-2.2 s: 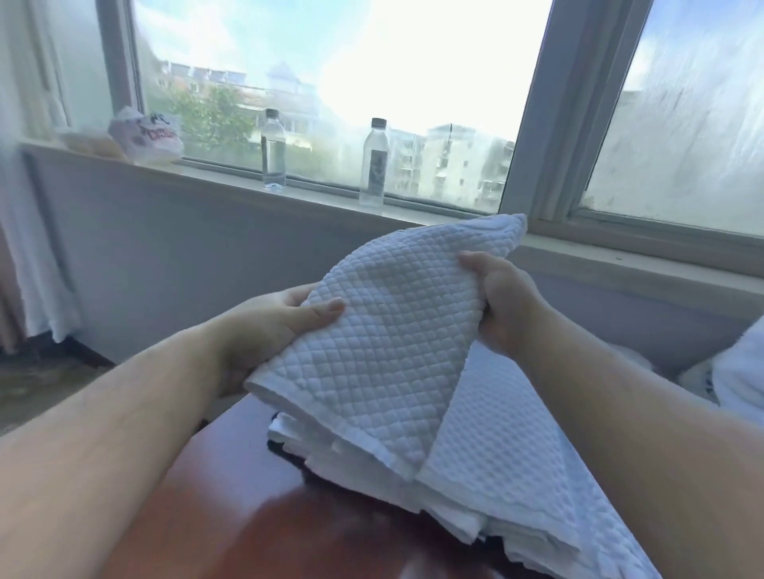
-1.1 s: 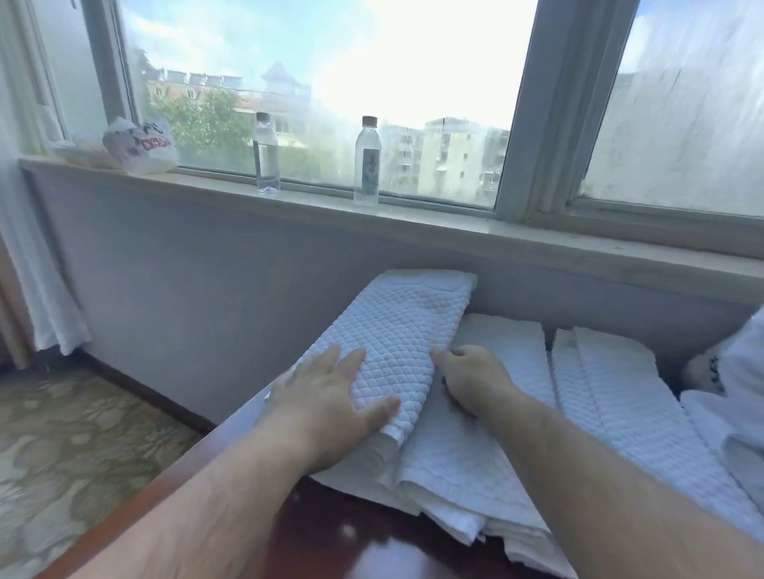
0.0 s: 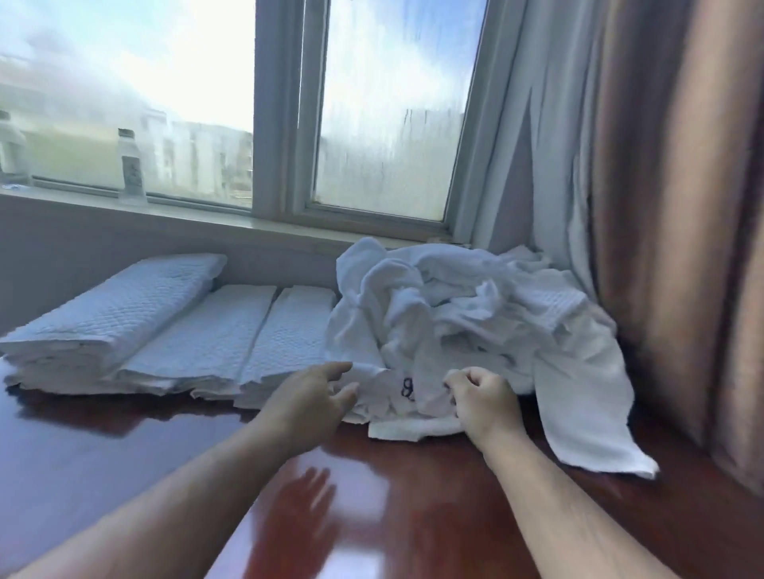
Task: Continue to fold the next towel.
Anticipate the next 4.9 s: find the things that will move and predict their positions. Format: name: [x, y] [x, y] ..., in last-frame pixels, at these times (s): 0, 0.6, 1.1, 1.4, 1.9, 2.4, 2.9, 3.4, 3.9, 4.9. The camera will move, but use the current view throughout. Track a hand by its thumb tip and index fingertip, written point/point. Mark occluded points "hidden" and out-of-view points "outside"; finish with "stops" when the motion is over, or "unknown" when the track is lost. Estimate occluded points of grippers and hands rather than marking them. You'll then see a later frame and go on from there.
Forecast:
white waffle towel: [549, 298] [549, 298] [549, 298] [549, 298] [549, 298] [549, 298] [516, 294] [526, 313] [510, 311] [518, 312]
heap of crumpled white towels: [424, 328] [417, 325] [409, 327] [413, 321] [409, 321] [409, 320] [411, 322] [414, 323] [412, 324] [416, 319]
left hand: [357, 383]/[350, 356] [377, 379]/[380, 372] [392, 380]/[391, 356] [384, 373]/[385, 347] [421, 334]/[423, 300] [448, 286]/[438, 262] [490, 343]/[476, 296] [476, 337]/[465, 289] [474, 343]/[464, 291] [476, 359]/[457, 285]
right hand: [450, 375]/[452, 399] [430, 365]/[420, 376] [463, 349]/[463, 350] [477, 273]/[502, 281] [477, 282]/[470, 295] [485, 293]/[475, 304] [513, 295]/[520, 302] [543, 326]/[546, 315] [504, 279]/[514, 296] [540, 280]/[535, 275]

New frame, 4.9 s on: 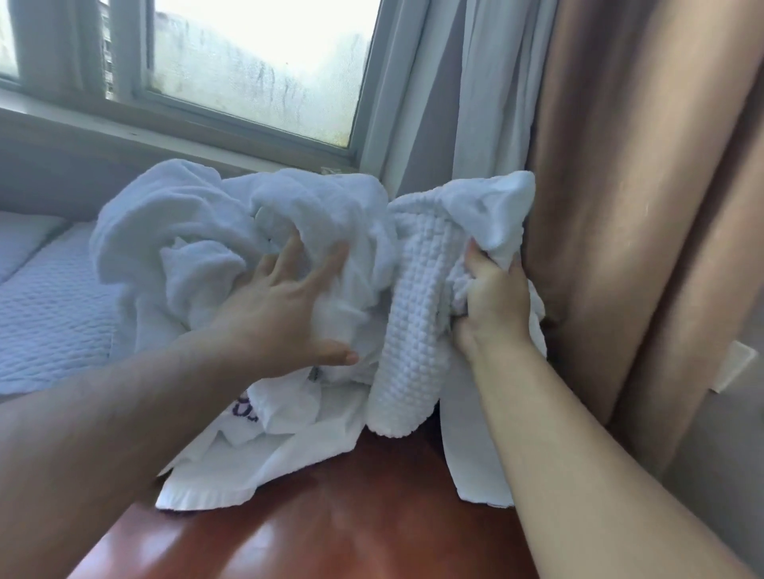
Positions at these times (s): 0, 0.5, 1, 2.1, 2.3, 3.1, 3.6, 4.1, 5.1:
white waffle towel: [430, 286] [364, 402] hidden hidden hidden hidden outside hidden hidden
heap of crumpled white towels: [251, 298] [233, 324] stops
left hand: [361, 357]/[343, 237] [297, 272]/[326, 255] [232, 354]/[225, 327] outside/[68, 574] outside/[57, 481] outside outside outside unknown

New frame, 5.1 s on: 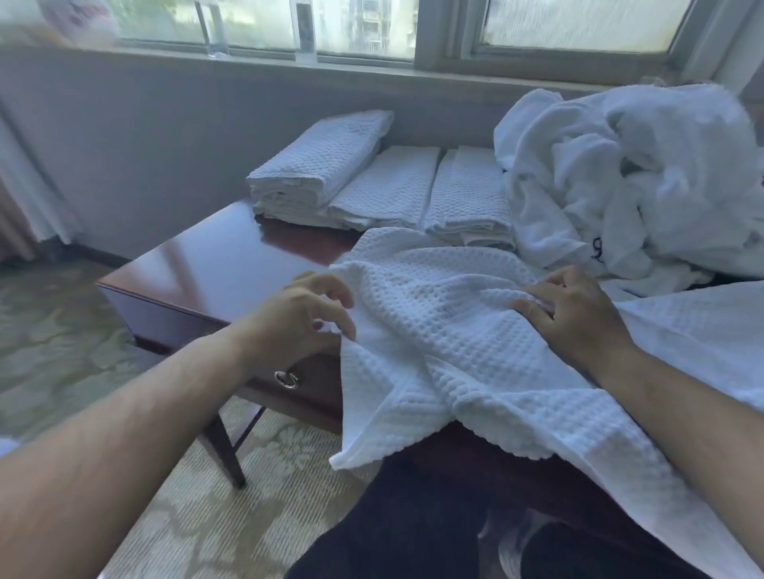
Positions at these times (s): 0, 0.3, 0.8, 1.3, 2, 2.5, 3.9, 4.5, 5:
white waffle towel: [525, 364] [522, 364] [533, 377] [568, 406] [587, 404] [632, 380] [569, 398] [610, 449] [654, 478]
left hand: [343, 342]/[355, 341] [298, 331]/[304, 327] [416, 284]/[445, 281] [575, 326]/[525, 292] [612, 324]/[594, 307] [647, 295]/[636, 265] [669, 342]/[692, 333] [723, 391]/[732, 388] [757, 423]/[717, 417]
right hand: [517, 299]/[524, 301] [520, 300]/[538, 310] [510, 297]/[542, 324] [636, 340]/[687, 355] [716, 326]/outside [761, 289]/outside outside outside outside

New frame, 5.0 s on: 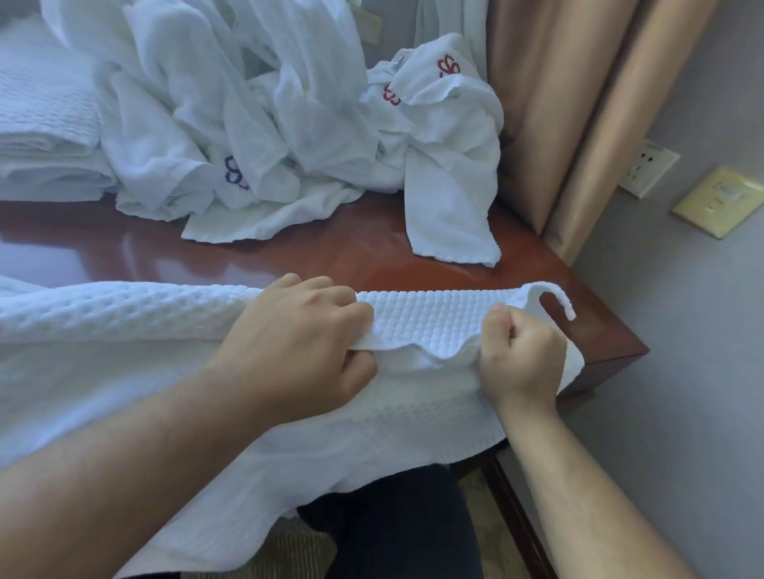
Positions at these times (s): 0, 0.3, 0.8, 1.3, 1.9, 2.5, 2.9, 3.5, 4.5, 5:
white waffle towel: [286, 436] [270, 446] [280, 349] [267, 385] [270, 400] [230, 398] [128, 401] [121, 386] [108, 417] [106, 459]
left hand: [355, 342]/[330, 346] [359, 368]/[345, 334] [320, 269]/[317, 244] [349, 296]/[353, 297] [359, 322]/[362, 325] [310, 305]/[325, 229] [65, 306]/[56, 231] outside outside outside
right hand: [501, 303]/[504, 352] [474, 284]/[485, 330] [416, 221]/[419, 247] [470, 274]/[480, 281] [435, 272]/[468, 256] [361, 269]/[367, 289] [122, 221]/[140, 274] [73, 267]/[99, 245] [117, 308]/[84, 312] outside

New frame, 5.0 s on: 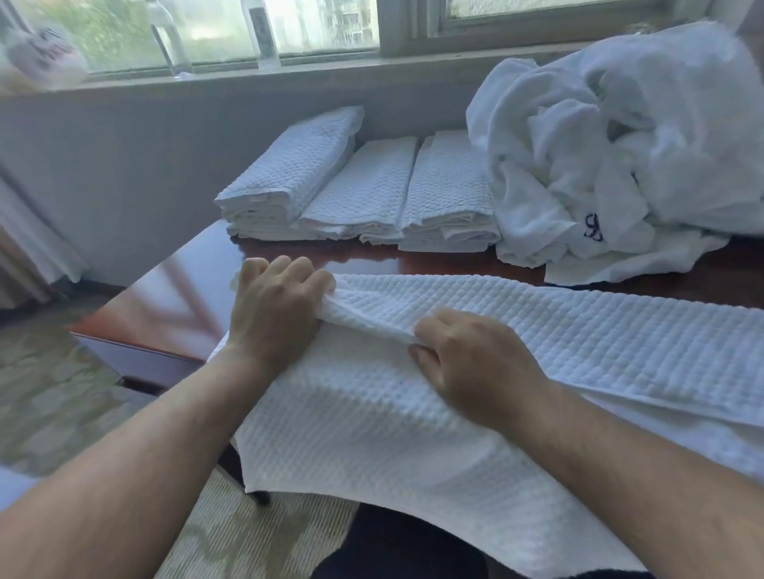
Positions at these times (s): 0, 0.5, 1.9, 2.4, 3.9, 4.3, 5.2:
white waffle towel: [513, 442] [493, 443] [477, 349] [464, 392] [533, 351] [580, 386] [602, 389]
left hand: [310, 295]/[316, 293] [286, 311]/[294, 286] [257, 284]/[251, 300] [363, 316]/[355, 289] [745, 368]/[737, 337] outside outside
right hand: [410, 339]/[428, 351] [413, 338]/[417, 345] [370, 363]/[346, 358] [432, 320]/[439, 299] outside outside outside

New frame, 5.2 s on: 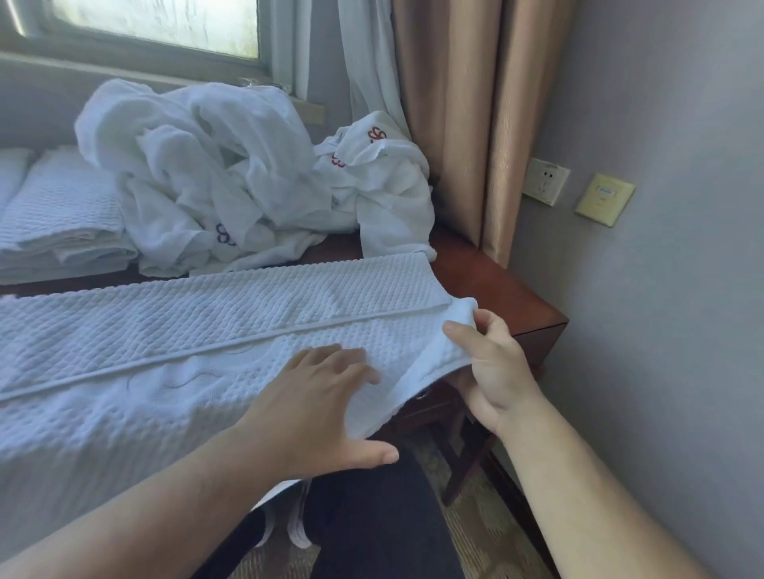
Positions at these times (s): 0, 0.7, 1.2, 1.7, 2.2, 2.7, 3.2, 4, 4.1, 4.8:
white waffle towel: [215, 358] [188, 334] [266, 314] [254, 333] [114, 333] [68, 343] outside outside outside outside
left hand: [399, 446]/[384, 376] [329, 285]/[296, 302] [317, 241]/[287, 247] [320, 264]/[301, 268] [25, 275]/[17, 283] outside outside outside outside outside
right hand: [443, 325]/[458, 307] [422, 314]/[424, 280] [429, 235]/[431, 252] [409, 261]/[418, 260] [107, 307]/[134, 300] outside outside outside outside outside

